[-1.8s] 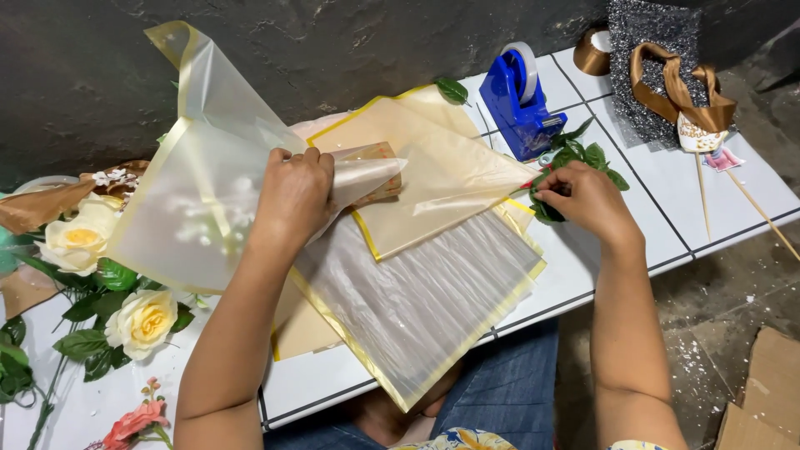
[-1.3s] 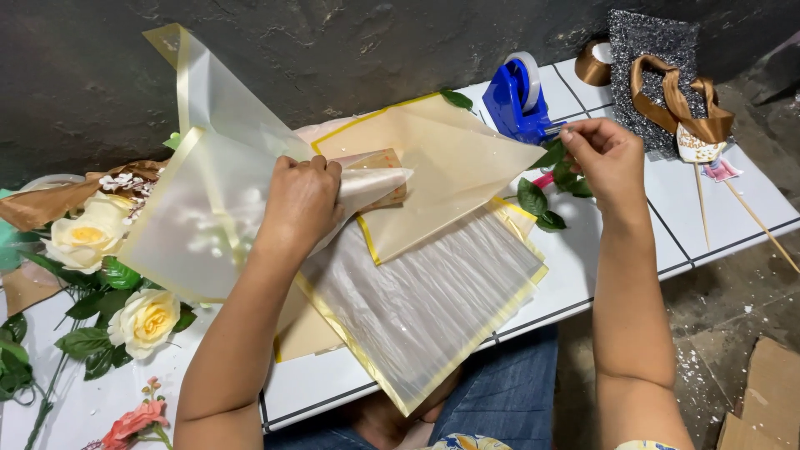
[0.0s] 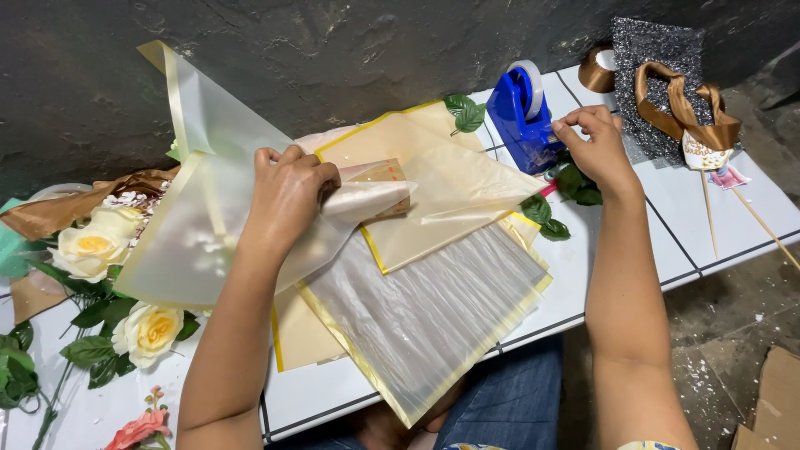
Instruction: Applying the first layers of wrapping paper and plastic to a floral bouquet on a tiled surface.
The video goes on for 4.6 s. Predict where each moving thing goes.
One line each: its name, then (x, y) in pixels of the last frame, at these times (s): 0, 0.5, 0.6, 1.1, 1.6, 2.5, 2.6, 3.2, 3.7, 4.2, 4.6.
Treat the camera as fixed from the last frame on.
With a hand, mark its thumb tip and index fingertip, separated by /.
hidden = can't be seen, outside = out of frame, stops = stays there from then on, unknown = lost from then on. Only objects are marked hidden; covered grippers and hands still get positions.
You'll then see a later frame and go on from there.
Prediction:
bouquet wrapped in translucent plastic: (244, 202) (241, 204) (241, 203) (245, 208) (248, 212) (250, 218) (248, 218) (248, 222) (247, 222) (250, 222) (250, 216)
strip of clear tape: (549, 117) (552, 119) (554, 121) (557, 148) (488, 159) (337, 187) (336, 186) (326, 194) (323, 191) hidden hidden
left hand: (328, 185)/(331, 189) (322, 186)/(328, 177) (321, 185)/(324, 178) (315, 187)/(325, 175) (308, 190)/(320, 177) (306, 194)/(315, 181) (307, 194)/(316, 181) (307, 192)/(315, 159) (309, 191)/(315, 158) (316, 190)/(328, 168) (342, 236)/(333, 164)
right hand: (556, 128)/(558, 129) (558, 126)/(562, 130) (567, 130)/(567, 135) (561, 151)/(559, 156) (495, 159)/(492, 162) (338, 187)/(339, 188) (338, 188)/(341, 189) (332, 200)/(335, 196) (333, 197)/(326, 189) (402, 166)/(393, 157) (383, 196)/(371, 175)

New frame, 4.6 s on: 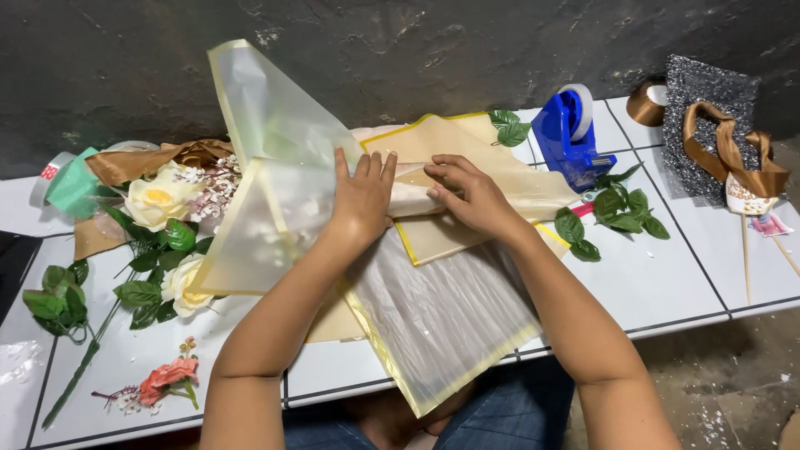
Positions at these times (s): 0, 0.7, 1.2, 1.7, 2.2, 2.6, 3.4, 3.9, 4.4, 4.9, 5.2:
bouquet wrapped in translucent plastic: (306, 194) (280, 192) (266, 191) (265, 189) (269, 203) stops
beige wrapping sheet with yellow border: (469, 181) (460, 196) (449, 193) (472, 161) (464, 82) (432, 136) (433, 167) (452, 144) (426, 157) (424, 148) (461, 108)
left hand: (387, 226)/(390, 157) (345, 217)/(371, 174) (325, 214)/(358, 174) (336, 235)/(352, 175) (375, 169)/(385, 138) (386, 166)/(417, 134) (429, 194)/(436, 190) (446, 185)/(461, 177) (443, 191)/(450, 180) (442, 164)/(450, 142) (403, 121)/(319, 59)
right hand: (434, 193)/(426, 171) (494, 176)/(502, 172) (472, 183)/(496, 173) (523, 146)/(528, 147) (522, 146)/(523, 132) (446, 194)/(442, 180) (484, 175)/(472, 161) (530, 141)/(515, 123) (478, 186)/(472, 176) (507, 173)/(492, 164) (509, 165)/(500, 154)

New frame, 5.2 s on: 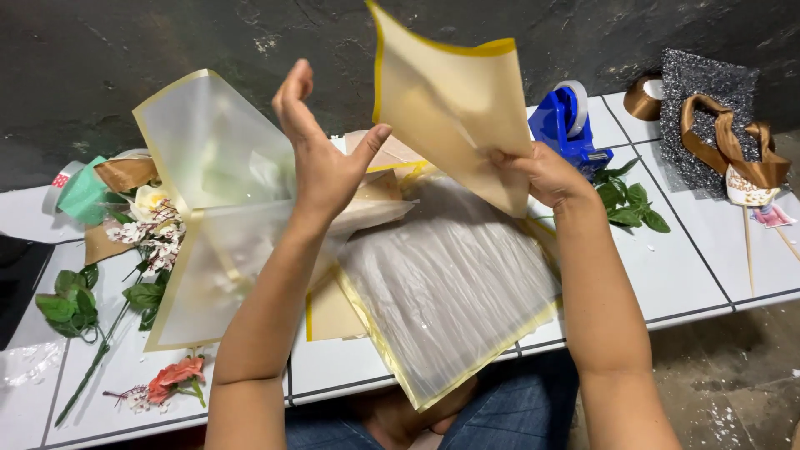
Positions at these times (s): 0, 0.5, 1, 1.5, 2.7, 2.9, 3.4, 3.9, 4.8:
beige wrapping sheet with yellow border: (452, 110) (422, 99) (370, 93) (332, 85) (271, 120) (183, 159) (209, 201) (186, 176) (176, 190)
left hand: (388, 125)/(302, 67) (418, 154)/(423, 166) (403, 153)/(404, 145) (372, 140)/(374, 122) (118, 145)/outside outside (343, 201)/(329, 160) (296, 151)/(276, 150) (323, 215)/(309, 176)
right hand: (501, 165)/(492, 154) (459, 164)/(445, 169) (432, 184)/(431, 176) (436, 173)/(433, 177) (414, 168)/(407, 166) (370, 173)/(367, 173) (347, 194)/(349, 193) (347, 188)/(352, 187) (336, 197)/(339, 175)

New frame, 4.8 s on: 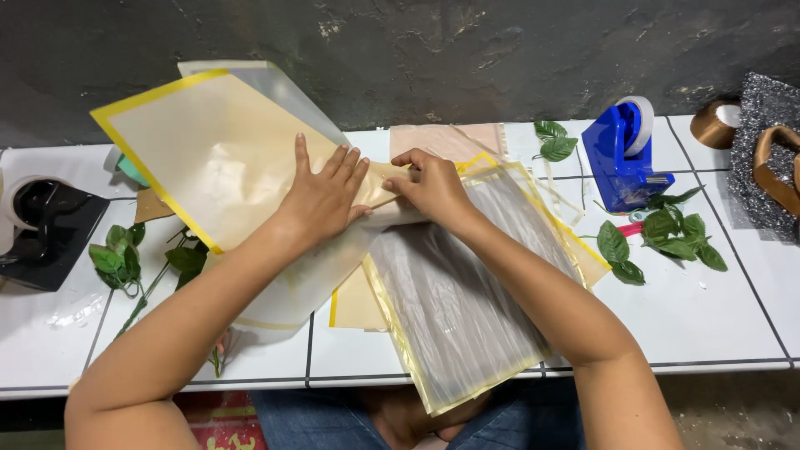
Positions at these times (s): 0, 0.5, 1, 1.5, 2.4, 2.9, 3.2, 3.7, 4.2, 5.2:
bouquet wrapped in translucent plastic: (298, 206) (295, 207) (396, 186) (407, 197) (404, 197) (397, 196) (394, 174) (394, 195) (398, 195) (400, 195)
beige wrapping sheet with yellow border: (238, 162) (233, 165) (334, 127) (362, 145) (346, 139) (334, 138) (321, 172) (327, 166) (324, 157) (342, 145)
left hand: (371, 205)/(362, 163) (372, 205)/(361, 162) (463, 198)/(470, 146) (463, 209)/(472, 166) (460, 195)/(459, 161) (456, 201)/(463, 163) (473, 216)/(490, 169) (466, 212)/(464, 161) (457, 213)/(458, 161) (463, 212)/(469, 159)
right hand: (386, 188)/(392, 166) (406, 229)/(393, 165) (488, 220)/(494, 152) (480, 238)/(504, 160) (469, 228)/(472, 180) (472, 227)/(471, 192) (478, 233)/(480, 203) (471, 229)/(473, 186) (471, 231)/(469, 190) (473, 231)/(466, 196)

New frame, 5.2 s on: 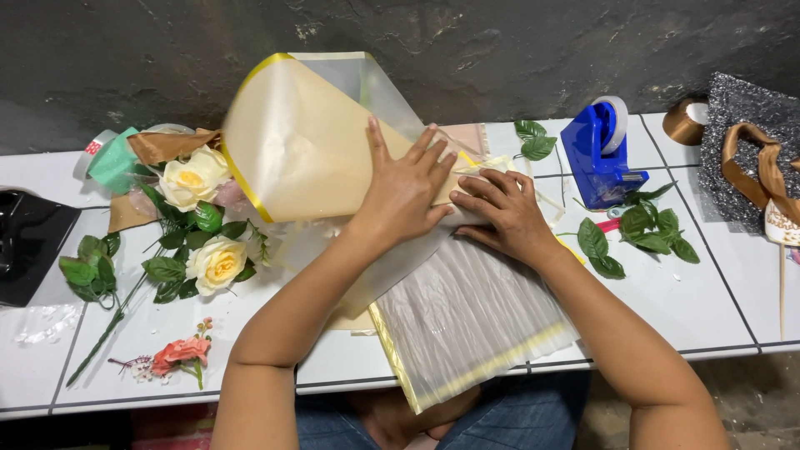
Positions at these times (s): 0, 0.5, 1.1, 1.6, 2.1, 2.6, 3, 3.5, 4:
beige wrapping sheet with yellow border: (322, 144) (314, 148) (306, 152) (307, 152) (302, 170) (301, 172) (298, 171) (299, 173) (298, 178)
left hand: (446, 210)/(451, 158) (405, 198)/(425, 165) (442, 206)/(443, 164) (432, 202)/(434, 166) (438, 213)/(433, 167) (440, 214)/(437, 168) (437, 210)/(432, 173) (439, 220)/(443, 178) (438, 222)/(440, 179)
right hand: (455, 229)/(448, 194) (457, 226)/(450, 195) (458, 228)/(450, 198) (459, 229)/(452, 198) (469, 232)/(459, 203) (451, 245)/(444, 190) (462, 245)/(452, 195) (472, 243)/(461, 206) (480, 236)/(475, 195)

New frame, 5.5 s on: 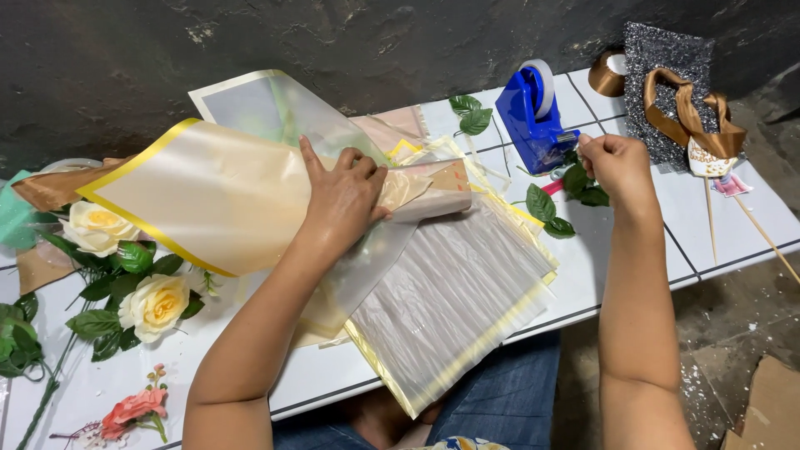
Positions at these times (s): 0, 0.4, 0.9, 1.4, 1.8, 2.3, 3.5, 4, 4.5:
strip of clear tape: (572, 132) (556, 166) (402, 192) (390, 203) (387, 203) (389, 211) hidden hidden hidden
strip of clear tape: hidden hidden hidden hidden hidden hidden (554, 107) (573, 131) (525, 158)
right hand: (583, 141)/(580, 156) (560, 163)/(557, 174) (409, 193)/(411, 200) (400, 201)/(408, 212) (398, 198)/(420, 216) (402, 214)/(426, 222) (560, 114)/(561, 124) (583, 137)/(588, 148) (533, 151)/(532, 150)

